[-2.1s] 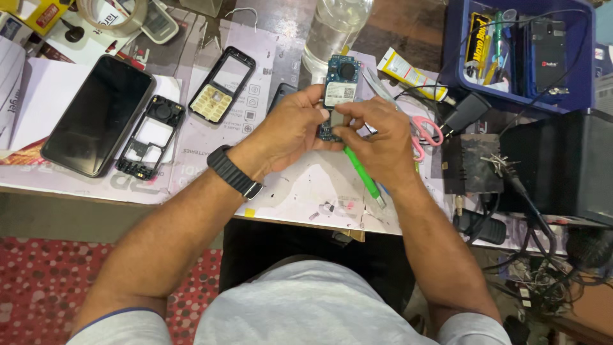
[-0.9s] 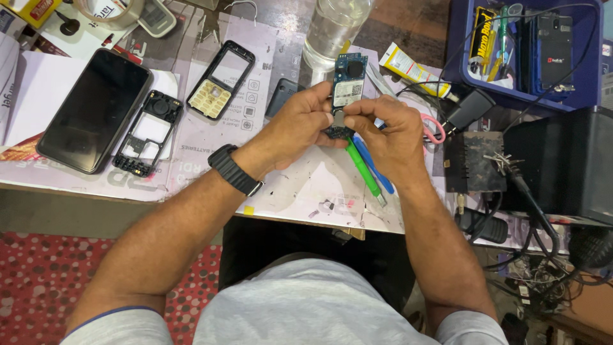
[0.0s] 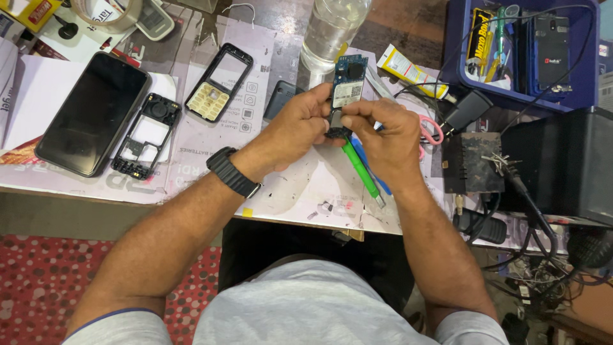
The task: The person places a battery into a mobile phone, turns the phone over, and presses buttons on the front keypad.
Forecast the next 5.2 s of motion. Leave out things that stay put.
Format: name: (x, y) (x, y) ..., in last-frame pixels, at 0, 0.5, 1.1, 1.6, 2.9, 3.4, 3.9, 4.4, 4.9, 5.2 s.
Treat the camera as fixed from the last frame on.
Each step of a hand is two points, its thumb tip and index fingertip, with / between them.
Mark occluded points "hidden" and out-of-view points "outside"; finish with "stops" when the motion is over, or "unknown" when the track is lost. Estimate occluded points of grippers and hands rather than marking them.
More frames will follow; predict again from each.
blue phone circuit board with screen: (346, 95) (346, 95) (348, 95) (346, 93) (355, 99) (356, 106) (360, 99) stops
left hand: (327, 128)/(356, 92) (328, 126)/(355, 93) (334, 126)/(357, 92) (335, 120)/(356, 96) (339, 112)/(343, 114) (337, 117)/(340, 116) (340, 121)/(349, 109) (339, 119)/(343, 108) (339, 119)/(351, 105) (342, 118)/(344, 115)
right hand: (346, 121)/(347, 108) (346, 123)/(346, 110) (346, 119)/(352, 107) (342, 119)/(353, 113) (349, 117)/(362, 85) (346, 122)/(354, 99) (352, 114)/(359, 88) (344, 129)/(351, 89) stops

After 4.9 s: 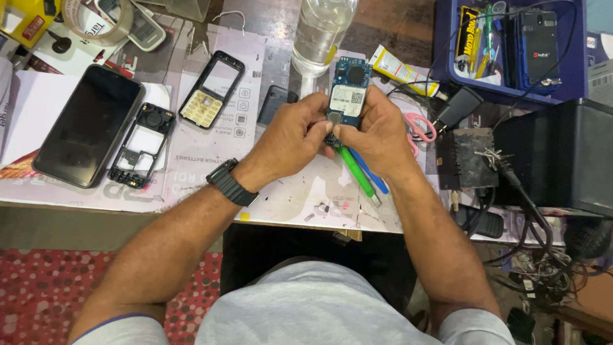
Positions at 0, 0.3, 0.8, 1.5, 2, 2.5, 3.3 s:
blue phone circuit board with screen: (346, 102) (345, 103) (341, 104) (341, 104) (334, 107) (292, 151) (279, 172)
small metal shield plate: (333, 119) hidden hidden hidden hidden hidden (266, 185)
left hand: (328, 124)/(339, 109) (331, 122)/(333, 119) (326, 114)/(321, 120) (330, 119)/(328, 116) (326, 115)/(323, 120) (285, 158)/(272, 160) (278, 188)/(257, 186)
right hand: (335, 129)/(339, 91) (338, 119)/(337, 95) (332, 132)/(334, 99) (334, 130)/(334, 100) (333, 130)/(330, 100) (341, 105)/(359, 94) (342, 111)/(360, 104)

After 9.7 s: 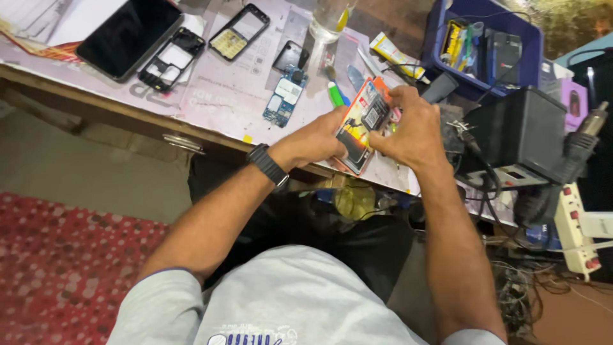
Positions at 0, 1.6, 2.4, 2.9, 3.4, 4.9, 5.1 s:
blue phone circuit board with screen: (285, 97) (285, 97) (290, 89) (292, 85) (292, 82) (307, 101) (314, 108)
black phone battery: (374, 113) (384, 110) (389, 110) (370, 113) (380, 96) (358, 119) (356, 120)
orange battery package card: (362, 126) (372, 118) (361, 119) stops
clear plastic blister cover: (366, 127) (426, 46) hidden hidden hidden hidden hidden
small metal shield plate: (274, 103) (274, 103) hidden hidden hidden (300, 116) (304, 120)
left hand: (343, 154)/(362, 115) (362, 138)/(353, 124) (321, 102)/(307, 84) (300, 105)/(279, 82) (295, 72)/(288, 66) (294, 75)/(319, 78) (298, 82)/(331, 90)
right hand: (372, 134)/(394, 93) (442, 62)/(444, 52) (385, 123)/(388, 106) (367, 120)/(363, 110) (392, 91)/(386, 80) (373, 124)/(368, 105) (366, 124)/(365, 99)

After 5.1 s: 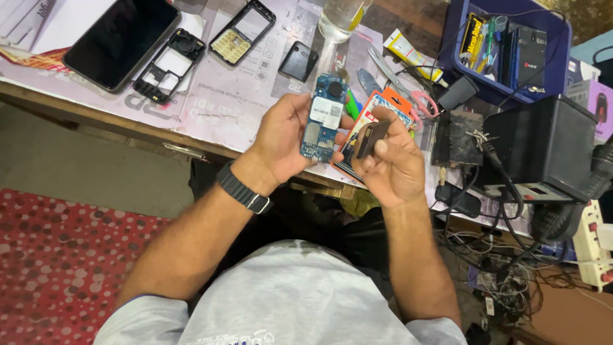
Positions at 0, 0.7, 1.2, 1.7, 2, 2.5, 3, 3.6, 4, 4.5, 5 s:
blue phone circuit board with screen: (324, 118) (335, 130) (336, 136) (339, 141) stops
black phone battery: (372, 139) (370, 151) (373, 139) (351, 133) (348, 131) (351, 143) (346, 147) stops
small metal shield plate: (312, 133) (318, 141) (323, 149) (330, 156) hidden hidden hidden hidden hidden hidden hidden
left hand: (307, 92)/(344, 102) (321, 107)/(349, 123) (327, 118)/(350, 123) (331, 125)/(354, 120) (328, 124)/(349, 116) (331, 133)/(349, 123) stops
right hand: (384, 145)/(383, 116) (380, 156)/(384, 127) (392, 152)/(389, 138) (364, 135)/(371, 115) (351, 163)/(359, 118) (354, 175)/(365, 130) (352, 176)/(359, 130) (352, 177)/(353, 134) (352, 178)/(352, 132) (353, 179)/(353, 133) (349, 172)/(352, 127)

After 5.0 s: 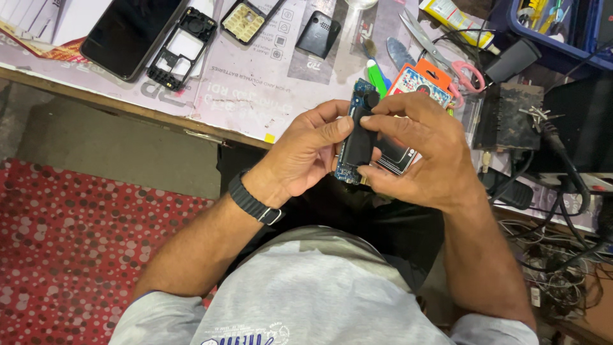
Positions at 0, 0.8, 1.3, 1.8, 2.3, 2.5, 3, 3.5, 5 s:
blue phone circuit board with screen: (354, 132) (352, 133) (355, 135) (357, 130) (365, 124) (371, 123) (394, 129) (403, 136) (350, 96)
black phone battery: (359, 138) (359, 136) (362, 139) (364, 138) (372, 130) (377, 130) hidden hidden hidden
left hand: (345, 120)/(365, 111) (345, 119)/(362, 112) (347, 119)/(363, 114) (349, 118)/(363, 113) (355, 119)/(367, 111) (360, 126)/(370, 116) (374, 132)/(380, 118) (387, 149)/(393, 124) (335, 113)/(339, 93)
right hand: (364, 167)/(367, 118) (362, 169)/(365, 106) (359, 170)/(366, 109) (359, 166)/(370, 110) (366, 165)/(382, 102) (371, 167)/(389, 104) (397, 173)/(415, 102) (408, 171)/(426, 105) (366, 118)/(364, 111)

